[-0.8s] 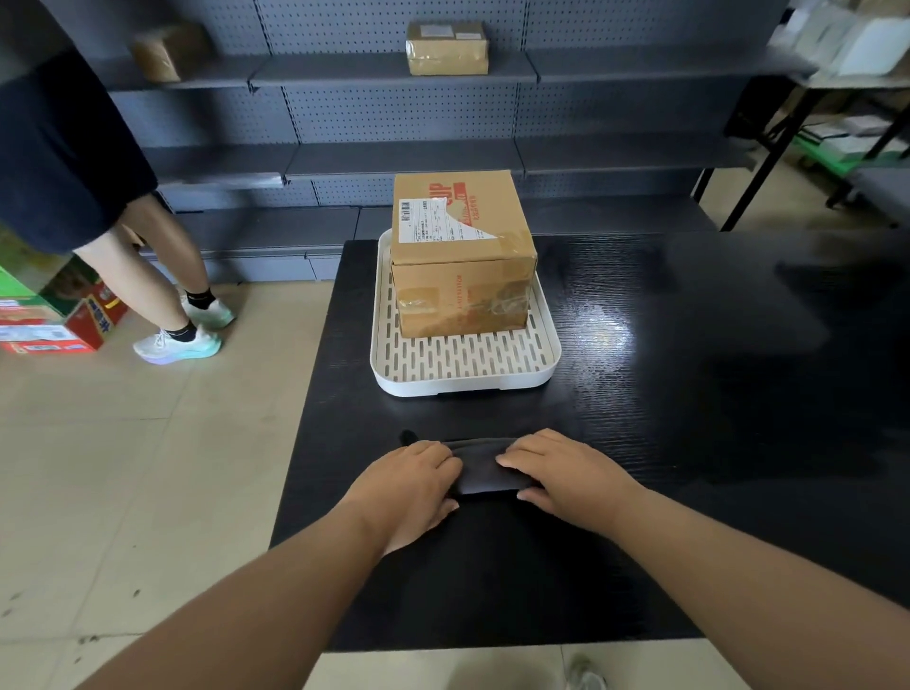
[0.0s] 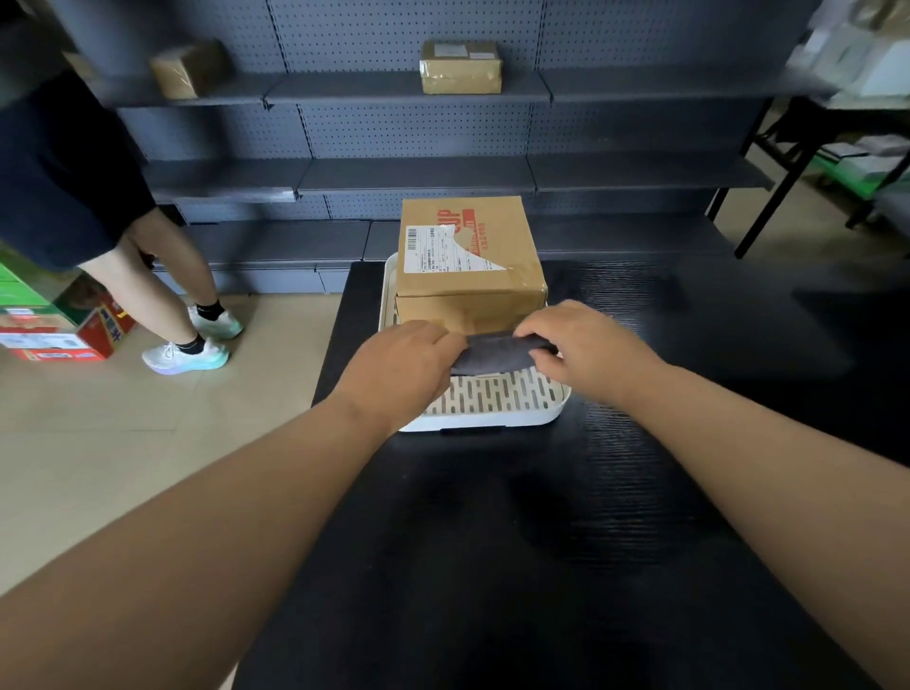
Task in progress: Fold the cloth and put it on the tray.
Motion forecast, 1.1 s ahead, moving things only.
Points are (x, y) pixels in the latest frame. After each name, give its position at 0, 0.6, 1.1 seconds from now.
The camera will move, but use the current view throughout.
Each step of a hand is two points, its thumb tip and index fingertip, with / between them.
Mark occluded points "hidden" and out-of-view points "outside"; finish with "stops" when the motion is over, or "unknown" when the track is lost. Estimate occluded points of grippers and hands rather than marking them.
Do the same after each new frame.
folded dark gray cloth: (492, 354) (480, 393) (477, 387)
left hand: (433, 369)/(438, 361) (451, 399)/(460, 385) (451, 389)/(461, 374)
right hand: (537, 344)/(515, 337) (508, 390)/(495, 383) (509, 382)/(490, 369)

